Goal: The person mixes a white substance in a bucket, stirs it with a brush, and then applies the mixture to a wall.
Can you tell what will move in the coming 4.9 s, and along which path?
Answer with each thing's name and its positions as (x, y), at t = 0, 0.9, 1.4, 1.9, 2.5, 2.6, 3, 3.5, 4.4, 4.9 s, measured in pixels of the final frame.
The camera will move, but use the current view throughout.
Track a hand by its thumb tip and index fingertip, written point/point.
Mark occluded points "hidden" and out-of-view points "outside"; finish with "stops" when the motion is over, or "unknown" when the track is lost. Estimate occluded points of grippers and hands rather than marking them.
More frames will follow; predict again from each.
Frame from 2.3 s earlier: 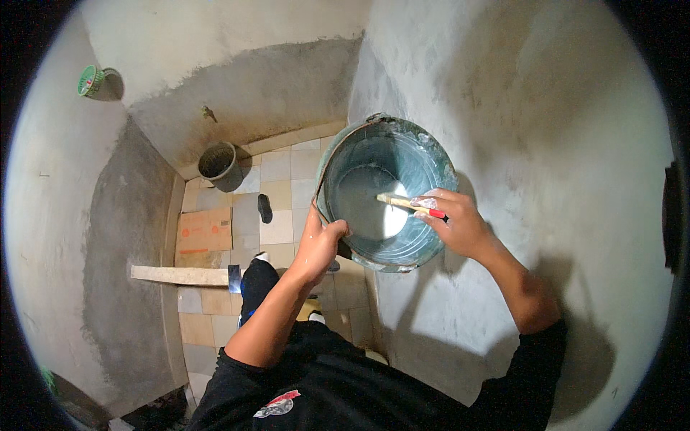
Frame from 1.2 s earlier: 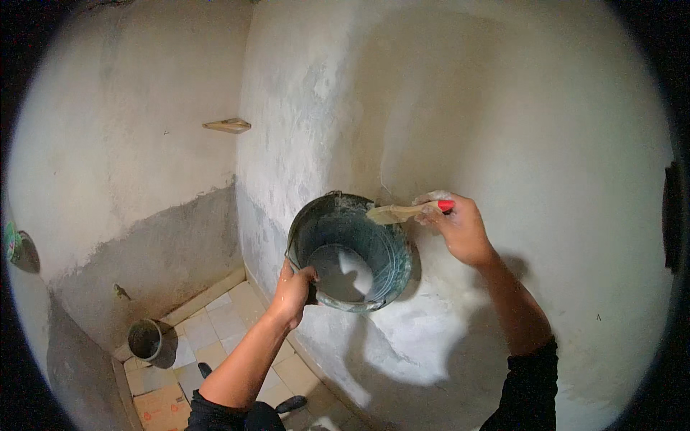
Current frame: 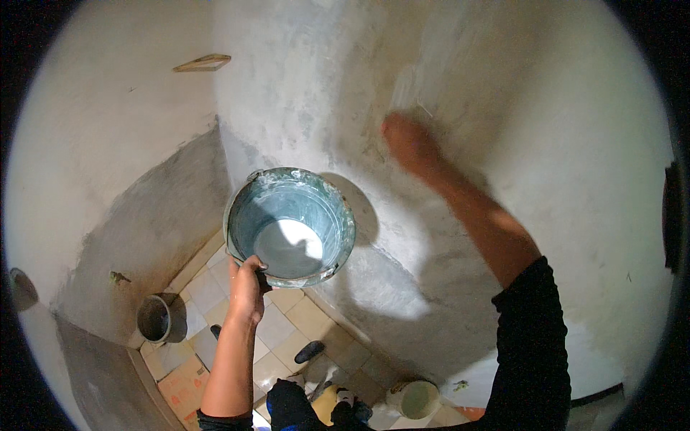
paintbrush with red-tipped wooden handle: hidden (384, 143) (404, 91) (410, 82) (417, 71) (408, 115) hidden hidden (438, 15) (464, 106)
left hand: (263, 260)/(253, 245) (273, 259)/(258, 245) (272, 266)/(251, 248) (267, 265)/(245, 246) (264, 266)/(254, 254) (267, 264)/(258, 254) (267, 266)/(247, 248) (265, 264)/(245, 244) (246, 249)/(239, 223) (246, 258)/(244, 230)
right hand: (389, 133)/(392, 132) (375, 162)/(375, 155) (383, 116)/(386, 110) (412, 97)/(414, 97) (400, 97)/(401, 91) (394, 141)/(394, 132) (397, 110)/(396, 107) (374, 174)/(376, 171) (445, 42)/(442, 24) (465, 130)/(469, 94)

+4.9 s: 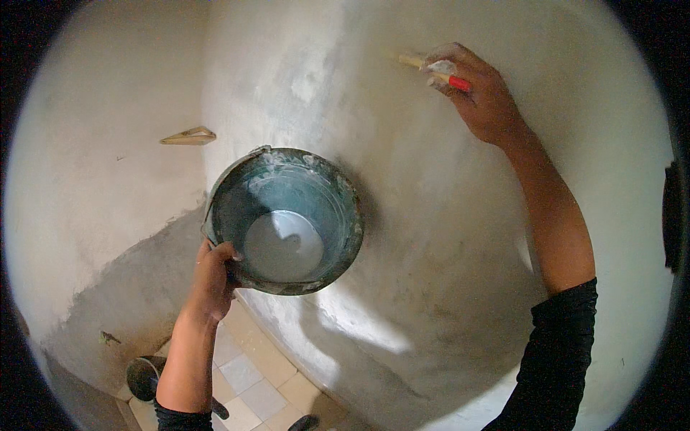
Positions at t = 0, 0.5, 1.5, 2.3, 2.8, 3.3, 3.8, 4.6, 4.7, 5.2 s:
dark teal paint bucket: (285, 221) (276, 221) (261, 188) (253, 168) (241, 171) (248, 171) stops
paintbrush with red-tipped wooden handle: (431, 71) (341, 151) (364, 70) outside (462, 6) (467, 2) (420, 26) (393, 61) (392, 116) (393, 78)
left hand: (235, 254)/(234, 231) (212, 257)/(214, 220) (174, 223)/(193, 189) (163, 221)/(173, 189) (178, 218)/(175, 184) (186, 216)/(179, 185) (192, 207)/(184, 182) (180, 205)/(178, 184) stops
right hand: (436, 88)/(432, 64) (359, 162)/(351, 152) (387, 59)/(383, 68) outside (457, 23)/(456, 10) (455, 19)/(461, 12) (425, 39)/(425, 30) (414, 88)/(405, 80) (413, 124)/(406, 122) (419, 106)/(405, 96)

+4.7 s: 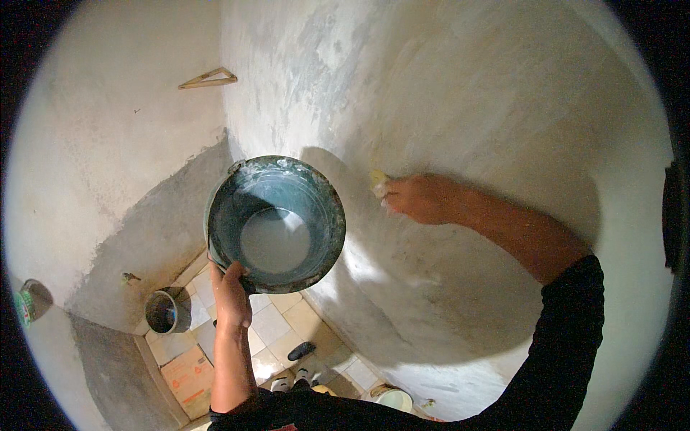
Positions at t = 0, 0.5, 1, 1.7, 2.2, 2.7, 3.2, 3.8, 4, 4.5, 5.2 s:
paintbrush with red-tipped wooden handle: (381, 187) (390, 143) (420, 102) (433, 92) (478, 49) (435, 102) (399, 103) (446, 57) (429, 67) (418, 96) (466, 39)
left hand: (239, 268)/(225, 241) (240, 267)/(227, 242) (242, 265)/(227, 240) (237, 263)/(223, 237) (238, 264)/(224, 237) (234, 264)/(219, 240) (240, 263)/(227, 234) (243, 265)/(229, 238) stops
right hand: (395, 200)/(391, 193) (405, 180)/(396, 167) (418, 134)/(419, 126) (411, 147)/(414, 136) (459, 48)/(468, 49) (427, 104)/(437, 107) (415, 127)/(405, 112) (447, 100)/(441, 80) (432, 106)/(426, 90) (440, 119)/(430, 104) (463, 83)/(459, 64)

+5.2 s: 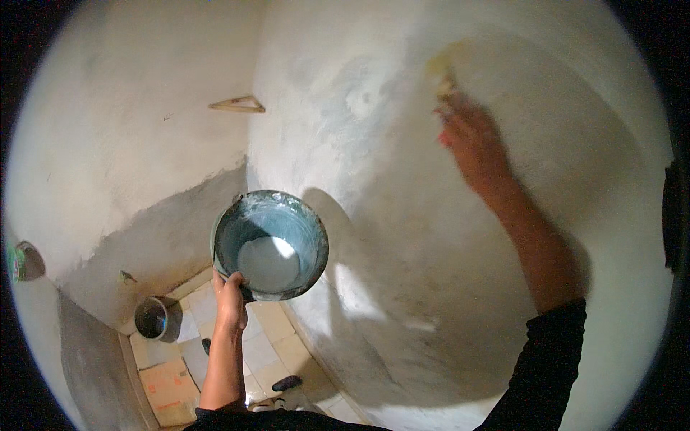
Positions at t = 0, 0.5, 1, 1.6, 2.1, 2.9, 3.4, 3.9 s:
paintbrush with red-tipped wooden handle: (445, 94) (437, 113) (438, 110) (482, 64) (447, 33) (372, 191) (341, 140) (331, 187)
right hand: (441, 136)/(438, 118) (431, 152)/(426, 131) (442, 148)/(433, 133) (474, 111)/(467, 93) (452, 83)/(444, 64) (381, 195)/(376, 186) (356, 172)/(356, 162) (352, 224)/(346, 215)

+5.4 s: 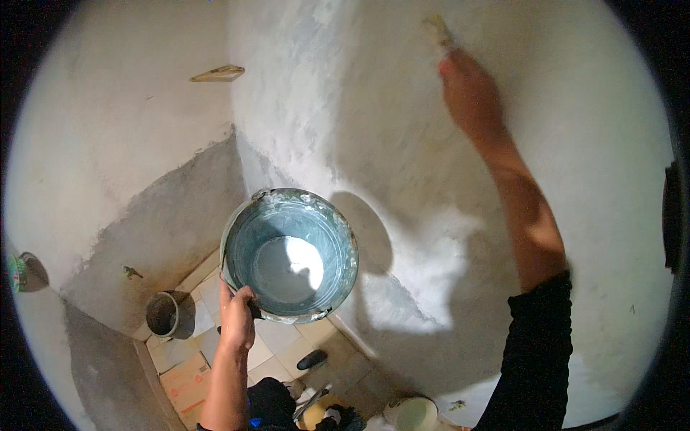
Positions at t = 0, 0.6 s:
dark teal paint bucket: (289, 255) (275, 264)
paintbrush with red-tipped wooden handle: (441, 42) (404, 73)
left hand: (251, 294)/(237, 266) (247, 304)/(235, 281)
right hand: (433, 89)/(439, 82) (393, 100)/(395, 88)

